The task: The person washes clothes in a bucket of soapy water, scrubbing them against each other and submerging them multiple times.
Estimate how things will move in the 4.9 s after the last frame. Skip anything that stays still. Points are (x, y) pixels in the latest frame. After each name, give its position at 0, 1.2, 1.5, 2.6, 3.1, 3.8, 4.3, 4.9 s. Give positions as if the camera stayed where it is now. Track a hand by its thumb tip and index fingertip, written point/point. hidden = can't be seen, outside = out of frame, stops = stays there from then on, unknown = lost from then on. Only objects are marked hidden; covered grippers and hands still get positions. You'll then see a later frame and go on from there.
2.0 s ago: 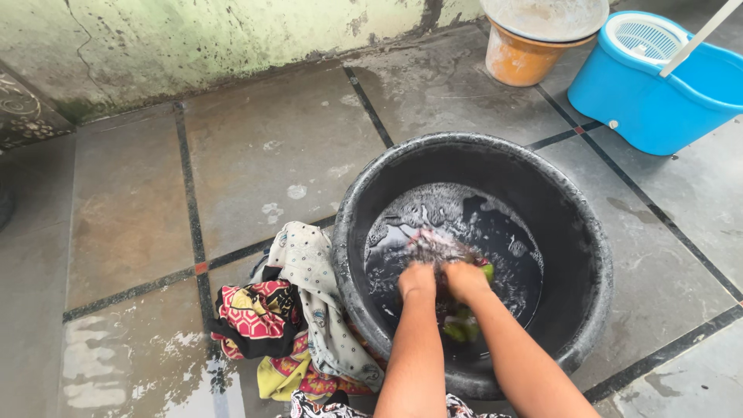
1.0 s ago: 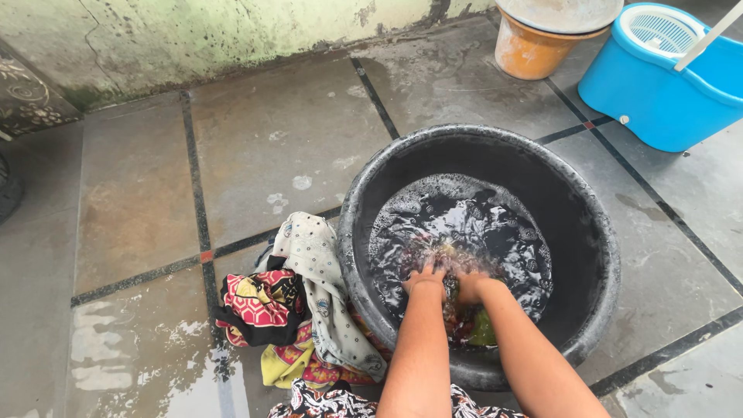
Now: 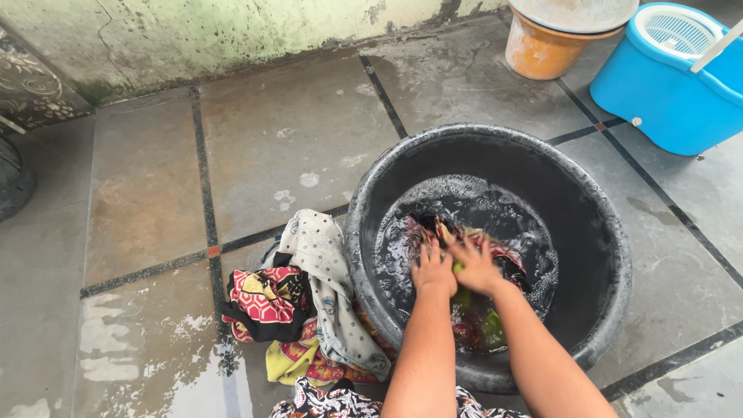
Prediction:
green garment with red patterned border: (474, 279) (467, 303) stops
red, black and yellow patterned garment: (267, 302) (267, 302) (263, 292) (295, 237) (469, 119) (458, 237) (469, 249) (462, 255)
white dotted garment: (327, 279) (320, 293) (310, 283) (326, 263) stops
left hand: (445, 267)/(445, 234) (286, 226)/(281, 229) (251, 274)/(252, 273) (240, 230)/(237, 220) (385, 126)/(377, 78) (432, 236)/(428, 211) (460, 269)/(452, 234) (460, 256)/(451, 248)
right hand: (457, 263)/(457, 227) (303, 246)/(300, 241) (282, 273)/(267, 264) (323, 257)/(298, 219) (428, 185)/(439, 163) (480, 229)/(482, 201) (474, 276)/(476, 243) (474, 260)/(485, 259)

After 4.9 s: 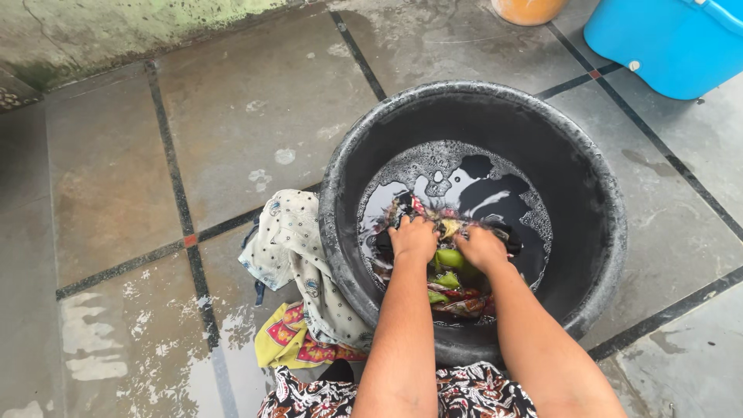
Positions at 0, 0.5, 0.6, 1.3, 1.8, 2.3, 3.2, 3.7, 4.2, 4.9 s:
green garment with red patterned border: (450, 284) (450, 284) (450, 284) (453, 292) (449, 266) (449, 259) (444, 233) (446, 259) (448, 253) (451, 266)
red, black and yellow patterned garment: (447, 230) (447, 218) (450, 220) (437, 238) (446, 203) (422, 202) (427, 213) (413, 223) (428, 230) (430, 210)
left hand: (439, 236)/(429, 228) (434, 206)/(423, 191) (446, 227)/(431, 203) (423, 257)/(422, 241) (426, 212)/(418, 195) (431, 247)/(430, 207) (386, 195)/(382, 201) (433, 263)/(421, 221) (419, 227)/(415, 213) (426, 239)/(419, 209)
right hand: (455, 239)/(467, 236) (483, 214)/(482, 208) (460, 232)/(463, 209) (457, 260)/(460, 248) (489, 211)/(499, 195) (449, 249)/(457, 213) (527, 219)/(533, 224) (445, 261)/(455, 226) (465, 230)/(474, 222) (456, 242)/(471, 211)

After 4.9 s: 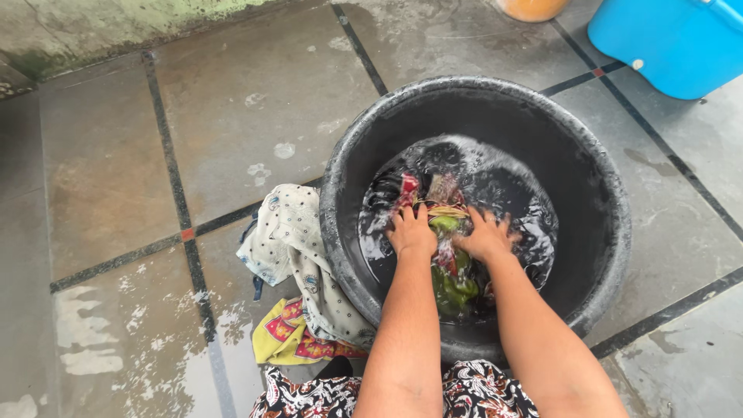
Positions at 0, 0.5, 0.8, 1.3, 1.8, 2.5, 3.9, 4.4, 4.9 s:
green garment with red patterned border: (453, 261) (451, 269) (457, 252) (462, 261) (466, 260) (459, 231) (482, 203) (495, 218) (476, 221)
red, black and yellow patterned garment: (432, 204) (430, 217) (445, 224) (449, 227) (444, 235) (439, 209) (421, 197) (440, 202) (424, 215)
left hand: (428, 234)/(421, 204) (427, 245)/(422, 222) (449, 245)/(439, 237) (439, 209)/(414, 188) (459, 229)/(444, 206) (432, 177)/(434, 189) (409, 211)/(390, 195) (432, 258)/(415, 217) (395, 198)/(393, 204)
right hand: (458, 238)/(473, 207) (466, 266)/(470, 258) (483, 219)/(494, 201) (499, 206)/(522, 202) (450, 209)/(455, 211) (463, 181)/(457, 180) (494, 197)/(506, 179) (453, 264)/(454, 266) (516, 191)/(515, 194)

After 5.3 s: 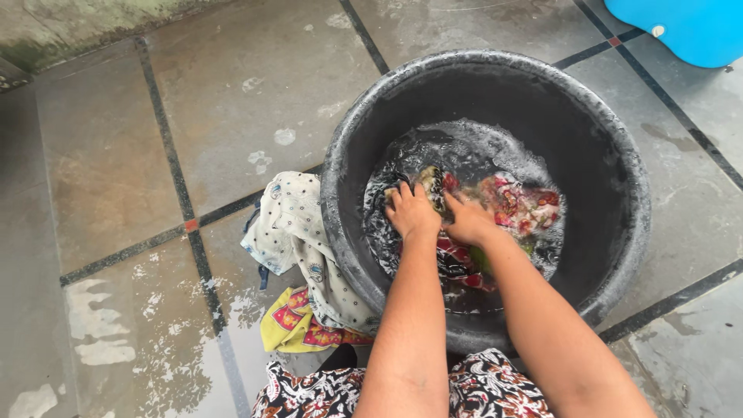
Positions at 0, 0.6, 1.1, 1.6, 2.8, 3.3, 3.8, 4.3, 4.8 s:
green garment with red patterned border: (513, 211) (511, 212) (490, 234) (513, 227) (483, 253) (478, 193) (455, 221) (473, 213) (496, 164)
red, black and yellow patterned garment: (441, 215) (403, 186) (420, 194) (421, 191) (437, 220) (448, 189) (428, 174) (428, 177) (417, 172)
left hand: (431, 211)/(417, 181) (416, 193)/(404, 179) (417, 196)/(409, 181) (422, 203)/(408, 187) (404, 183)/(403, 195) (399, 175)/(401, 187) (407, 174)/(394, 190) (434, 185)/(410, 185) (383, 152)/(389, 160)
right hand: (441, 222)/(444, 185) (455, 210)/(456, 204) (437, 210)/(462, 185) (425, 240)/(434, 230) (458, 227)/(477, 182) (504, 149)/(501, 131) (461, 184)/(441, 161) (462, 205)/(466, 186) (539, 135)/(549, 109)

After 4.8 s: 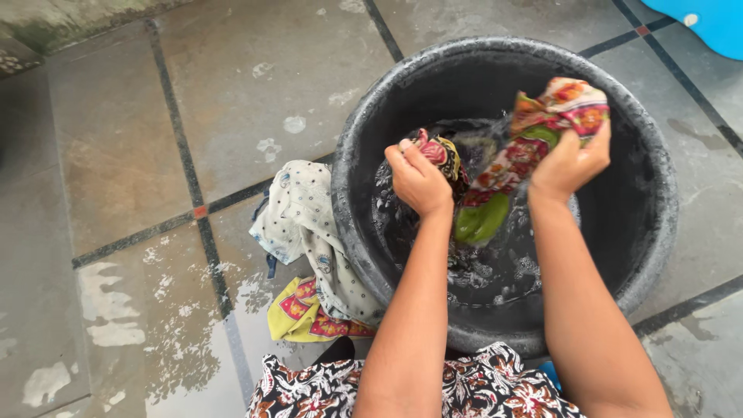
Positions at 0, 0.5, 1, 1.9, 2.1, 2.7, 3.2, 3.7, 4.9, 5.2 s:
green garment with red patterned border: (522, 157) (486, 174) (485, 171) (511, 176) (505, 184) (521, 180) stops
red, black and yellow patterned garment: (439, 163) (441, 189) (447, 214) (441, 181) (442, 204) (452, 218) (446, 225) (459, 241) (463, 219) (456, 214)
left hand: (405, 141)/(410, 149) (454, 197)/(437, 186) (440, 195)/(433, 189) (453, 198)/(451, 181) (445, 218)/(445, 201) (444, 154)/(440, 163) (461, 193)/(446, 194) (456, 226)/(443, 214) (438, 195)/(430, 188) (431, 176)/(426, 167)
right hand: (570, 127)/(583, 100) (463, 220)/(469, 170) (482, 198)/(476, 189) (481, 191)/(474, 166) (457, 228)/(466, 202) (452, 175)/(449, 146) (460, 213)/(453, 185) (466, 242)/(472, 236) (457, 228)/(469, 188) (469, 220)/(466, 198)

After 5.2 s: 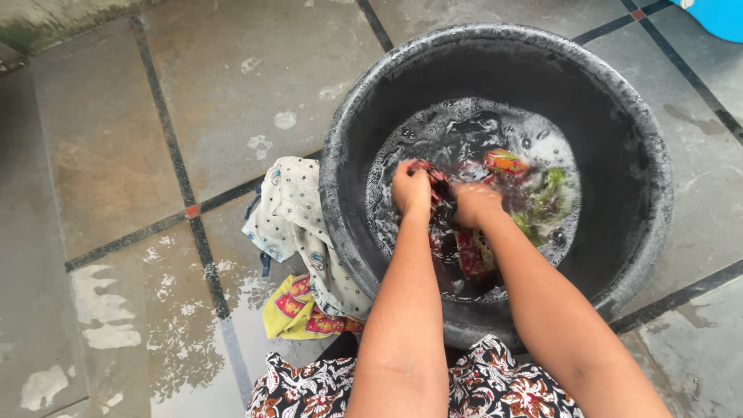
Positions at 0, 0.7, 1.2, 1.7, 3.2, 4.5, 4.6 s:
green garment with red patterned border: (522, 192) (547, 211) (549, 214) (518, 182) (517, 157) (532, 207) (531, 209)
red, black and yellow patterned garment: (448, 209) (466, 181) (467, 205) (474, 234) (438, 170) (459, 141) (454, 147)
left hand: (421, 171)/(416, 162) (438, 164)/(426, 133) (441, 233)/(432, 208) (444, 222)/(435, 216) (453, 202)/(438, 170) (454, 146)/(444, 138) (452, 156)/(442, 136)
right hand: (461, 215)/(458, 193) (485, 162)/(487, 141) (467, 227)/(457, 203) (459, 236)/(457, 232) (463, 210)/(476, 174) (470, 143)/(481, 130) (465, 158)/(472, 127)

